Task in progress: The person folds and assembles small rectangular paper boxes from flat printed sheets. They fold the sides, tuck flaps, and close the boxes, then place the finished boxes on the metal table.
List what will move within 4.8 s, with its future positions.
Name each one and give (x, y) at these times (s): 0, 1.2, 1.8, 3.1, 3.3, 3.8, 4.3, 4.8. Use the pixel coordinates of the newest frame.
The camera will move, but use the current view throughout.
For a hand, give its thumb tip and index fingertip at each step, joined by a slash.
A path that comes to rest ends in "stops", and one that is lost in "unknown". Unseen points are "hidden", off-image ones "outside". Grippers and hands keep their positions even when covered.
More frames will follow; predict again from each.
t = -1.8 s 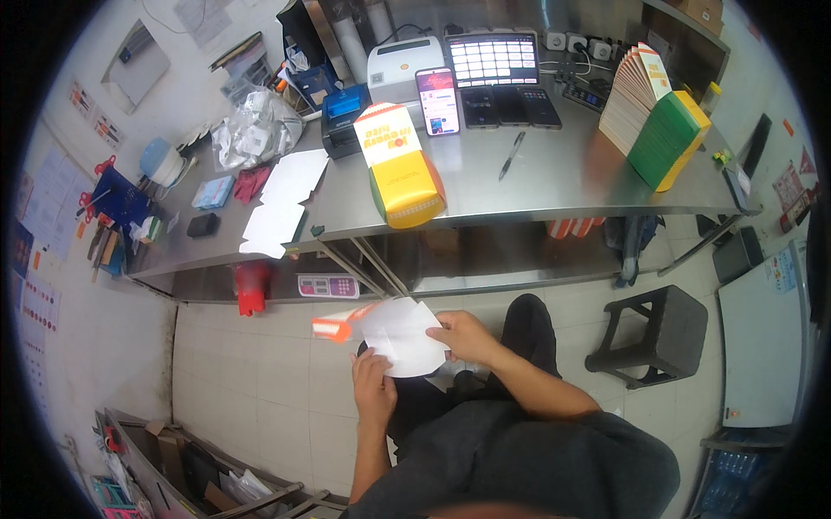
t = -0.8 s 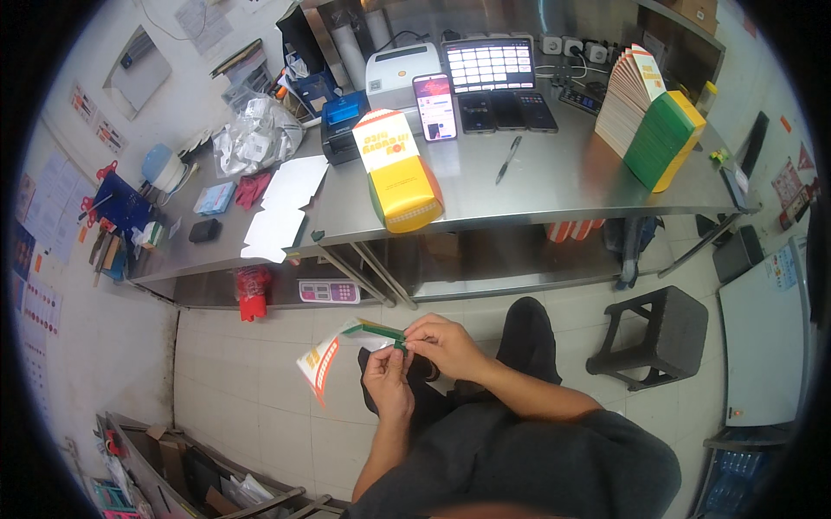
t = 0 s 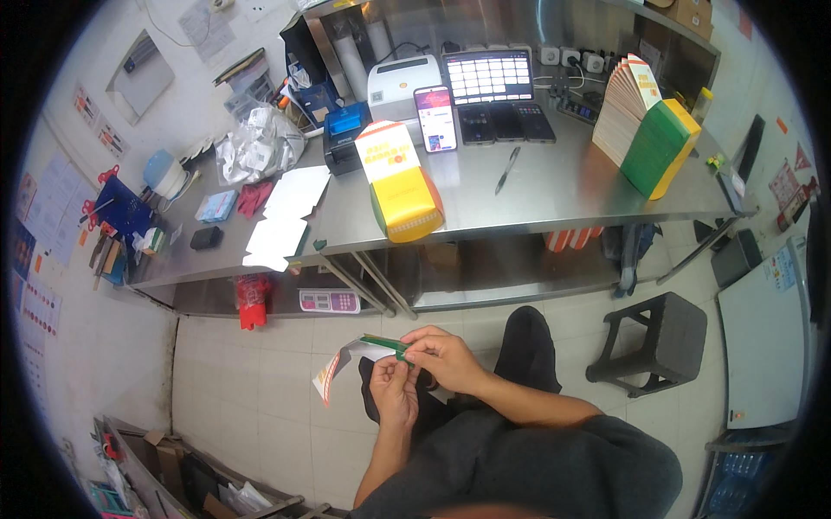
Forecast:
yellow and white printed paper box: (364, 356) (386, 359) (373, 372) (381, 352) (376, 355) (372, 362) (372, 347) (368, 341)
left hand: (399, 362)/(396, 358) (414, 366)/(400, 350) (378, 366)/(380, 356) (399, 344)/(394, 337) (395, 346)/(384, 335) (385, 359)/(376, 342) (405, 350)/(386, 332) (417, 358)/(410, 347)
right hand: (411, 356)/(408, 355) (415, 367)/(403, 342) (413, 378)/(403, 363) (414, 331)/(411, 331) (410, 339)/(407, 338) (406, 347)/(405, 342) (408, 350)/(407, 333) (397, 368)/(382, 348)

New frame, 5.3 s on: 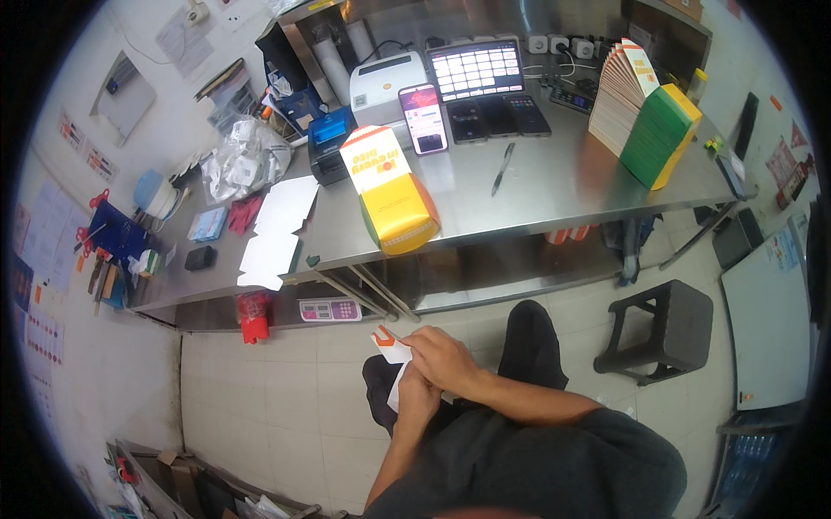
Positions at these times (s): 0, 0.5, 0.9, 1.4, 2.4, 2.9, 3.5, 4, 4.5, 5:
yellow and white printed paper box: (395, 358) (409, 383) (418, 390) (407, 376) (390, 344) (400, 358) (387, 358) (401, 377) (410, 387) (369, 374)
left hand: (439, 371)/(432, 362) (376, 354)/(378, 352) (390, 356)/(390, 358) (399, 356)/(399, 357) (394, 363)/(392, 364) (380, 371)/(379, 371) (364, 367)/(364, 364) (386, 358)/(384, 358) (384, 360)/(379, 354) (367, 369)/(365, 359)
right hand: (414, 353)/(406, 342) (409, 364)/(401, 351) (412, 356)/(406, 345) (409, 349)/(406, 343) (413, 474)/(428, 450) (397, 465)/(418, 462) (408, 369)/(400, 351) (401, 354)/(399, 347) (394, 357)/(390, 352) (396, 367)/(389, 360)

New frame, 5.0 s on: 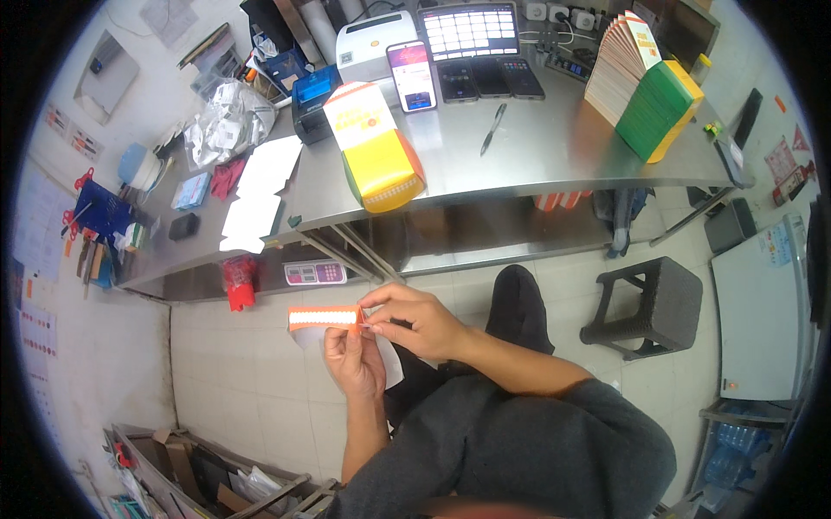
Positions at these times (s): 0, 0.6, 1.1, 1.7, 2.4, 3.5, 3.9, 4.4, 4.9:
yellow and white printed paper box: (351, 337) (379, 353) (384, 354) (384, 347) (395, 332) (408, 355) (408, 351) (404, 349) (376, 325)
left hand: (349, 333)/(347, 322) (353, 333)/(347, 322) (356, 330)/(348, 318) (366, 334)/(357, 317) (306, 320)/(323, 304) (367, 309)/(376, 303) (384, 323)/(382, 306) (390, 329)/(377, 311) (363, 330)/(372, 323)
right hand: (378, 330)/(371, 323) (373, 332)/(368, 324) (371, 332)/(368, 323) (377, 330)/(376, 321) (401, 280)/(406, 263) (391, 300)/(396, 310) (398, 302)/(404, 313) (402, 316)/(410, 317) (400, 322)/(395, 304)

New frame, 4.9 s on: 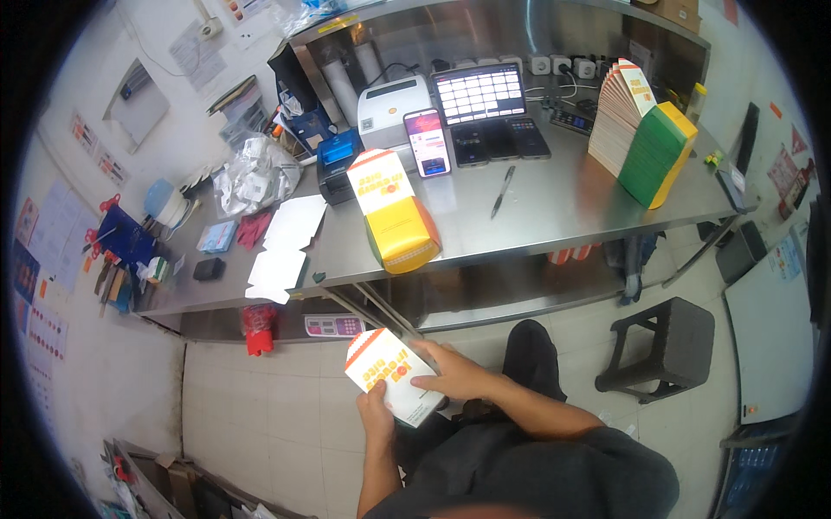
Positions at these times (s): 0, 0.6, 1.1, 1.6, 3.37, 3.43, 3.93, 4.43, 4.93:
yellow and white printed paper box: (393, 376) (423, 380) (372, 205) (387, 211) (398, 221) (398, 221) (392, 211) stops
left hand: (380, 380)/(389, 374) (399, 375)/(385, 361) (357, 215)/(359, 207) (373, 211)/(369, 207) (377, 224)/(377, 206) (376, 227)/(375, 207) (307, 253)/(296, 237) (296, 283)/(279, 276) (275, 273)/(272, 276)
right hand: (416, 374)/(412, 357) (433, 337)/(413, 335) (373, 209)/(397, 184) (380, 210)/(401, 198) (412, 213)/(420, 203) (415, 212)/(422, 201) (440, 193)/(436, 196) stops

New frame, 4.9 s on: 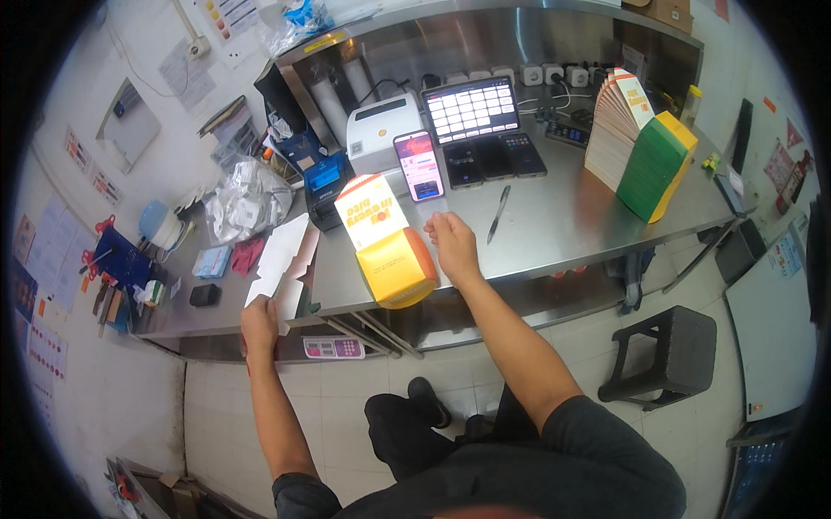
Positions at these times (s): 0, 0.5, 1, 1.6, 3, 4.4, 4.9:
printed paper box blank: (277, 270) (239, 267) (262, 363) (329, 338) (334, 383) (386, 377) (399, 384)
left hand: (271, 301)/(268, 304) (219, 313)/(221, 318) (260, 413)/(249, 403) (388, 414)/(382, 410) (383, 408)/(379, 405) (421, 427)/(418, 422) (423, 426)/(409, 414)
right hand: (436, 215)/(428, 225) (438, 214)/(429, 224) (438, 280)/(441, 263) (387, 393)/(374, 381) (393, 402)/(389, 401) (409, 401)/(405, 373) (422, 395)/(418, 396)

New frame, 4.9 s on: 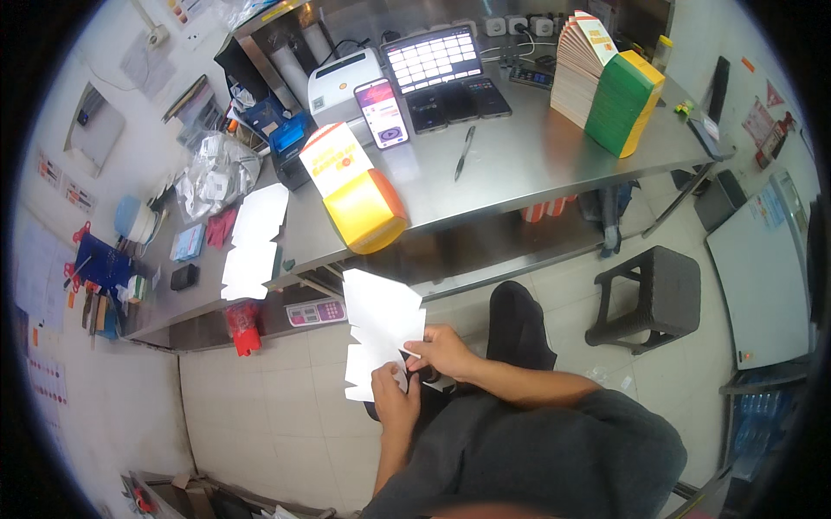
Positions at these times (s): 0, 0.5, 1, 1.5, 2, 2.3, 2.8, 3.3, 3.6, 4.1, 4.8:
printed paper box blank: (382, 335) (425, 339) (405, 385) (413, 404) (419, 405) (419, 405) (432, 408) (429, 396) (425, 389) (431, 391) (430, 384)
left hand: (411, 377)/(395, 366) (412, 359)/(409, 358) (414, 372)/(412, 366) (424, 399)/(424, 396) (421, 398)/(420, 394) (418, 399)/(421, 388) (430, 396)/(436, 387) (428, 394)/(436, 385) (426, 388)/(434, 381) (428, 380)/(438, 375) (419, 369)/(431, 369)
right hand: (405, 343)/(402, 345) (423, 347)/(426, 345) (430, 382)/(429, 376) (437, 396)/(438, 397) (428, 398)/(429, 398) (428, 401)/(428, 399) (435, 394)/(436, 391) (435, 391)/(436, 389) (434, 384)/(435, 385) (436, 393)/(432, 369) (429, 389)/(429, 376)

